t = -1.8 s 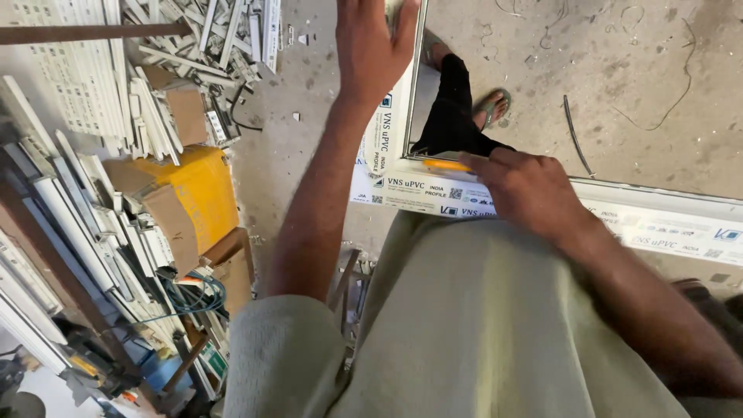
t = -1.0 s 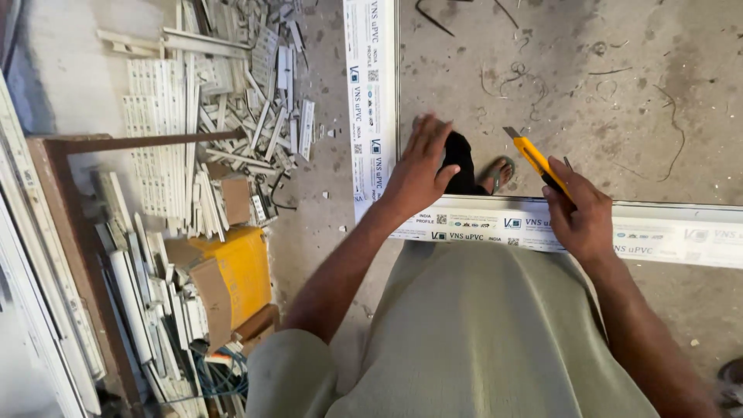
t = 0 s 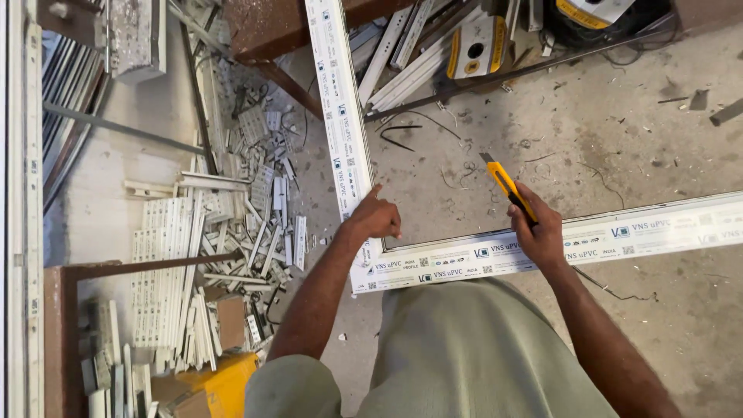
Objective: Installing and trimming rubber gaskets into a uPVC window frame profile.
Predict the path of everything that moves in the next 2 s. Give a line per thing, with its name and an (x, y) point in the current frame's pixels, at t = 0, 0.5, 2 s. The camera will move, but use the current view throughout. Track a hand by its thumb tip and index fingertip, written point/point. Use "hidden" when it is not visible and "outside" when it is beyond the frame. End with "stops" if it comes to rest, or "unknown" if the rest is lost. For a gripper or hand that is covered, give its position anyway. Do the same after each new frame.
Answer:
yellow utility knife: (509, 188) (524, 252) outside
left hand: (397, 233)/(393, 231) (384, 256)/(388, 246) (452, 284)/(462, 278)
right hand: (513, 208)/(517, 182) (515, 271)/(529, 252) outside

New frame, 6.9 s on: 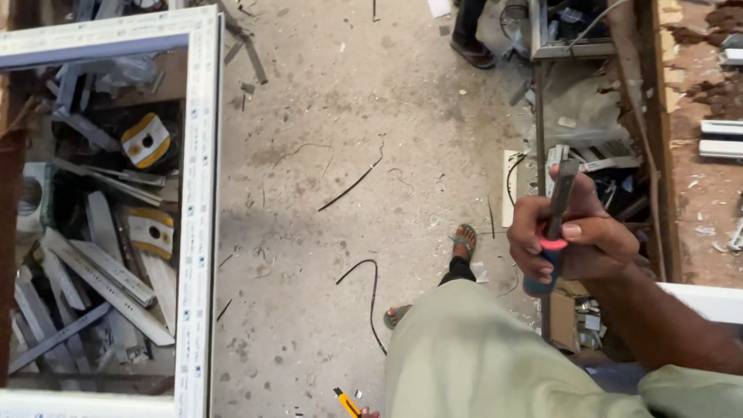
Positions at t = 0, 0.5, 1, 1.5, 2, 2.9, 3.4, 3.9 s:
chisel with red and teal handle: (553, 236) (417, 324) (330, 277) (255, 352) (125, 382) (109, 372) (82, 368) (111, 365)
right hand: (574, 230)/(560, 166) (436, 322)/(412, 262) (324, 276)/(311, 272) (261, 358)/(255, 345) (131, 389)/(124, 375) (113, 376)/(110, 364) (81, 378)/(83, 365) (113, 372)/(109, 363)

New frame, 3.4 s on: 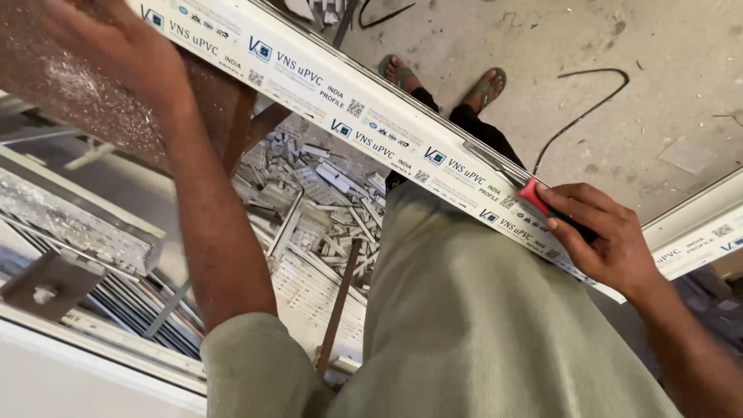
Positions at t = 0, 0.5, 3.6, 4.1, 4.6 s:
yellow utility knife: (209, 134) (86, 41) stops
chisel with red and teal handle: (534, 193) (543, 195) (339, 58) (335, 60) outside
left hand: (102, 0)/outside outside unknown
right hand: (550, 223)/(539, 191) (564, 221)/(551, 194) (373, 89)/(349, 48) (351, 76)/(324, 35) (265, 26)/outside

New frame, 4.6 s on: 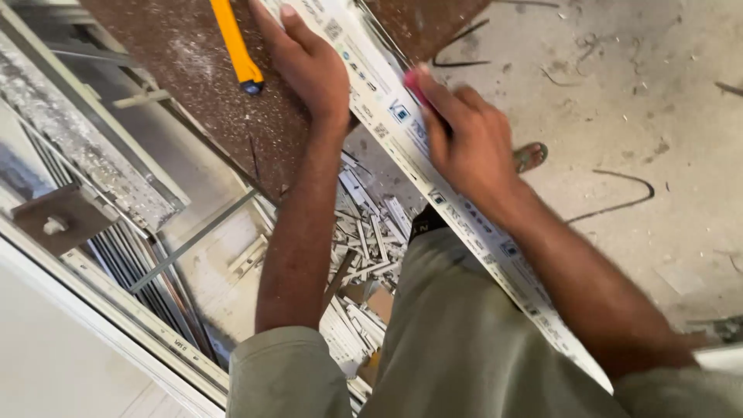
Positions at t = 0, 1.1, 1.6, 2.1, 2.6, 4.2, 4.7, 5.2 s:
chisel with red and teal handle: (414, 81) (368, 37) (397, 73) outside outside outside (553, 111) (571, 135)
left hand: (288, 22)/(253, 1) (289, 22)/(255, 2) (290, 22)/(255, 2) (288, 21)/outside (286, 23)/(253, 1) outside outside outside
right hand: (435, 120)/(427, 81) (396, 80)/(386, 42) (406, 93)/(396, 47) (359, 33)/outside (347, 17)/outside outside (528, 140)/(567, 114) (535, 164)/(579, 140)

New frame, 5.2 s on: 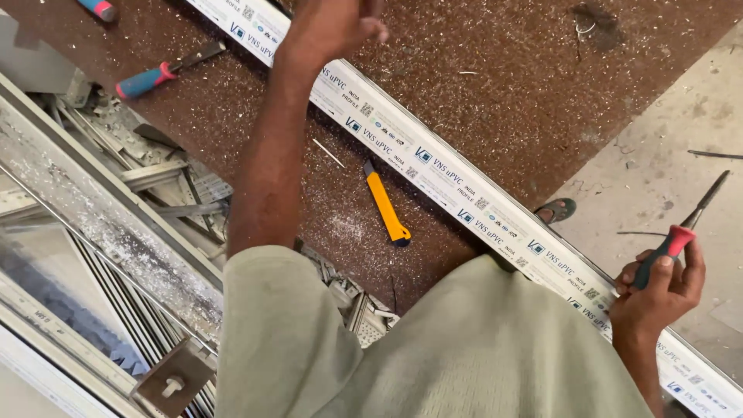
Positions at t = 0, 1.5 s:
chisel with red and teal handle: (679, 237) (463, 136)
left hand: (395, 49)/(377, 17) (478, 126)/(487, 90)
right hand: (662, 260)/(684, 239) (469, 148)/(470, 125)

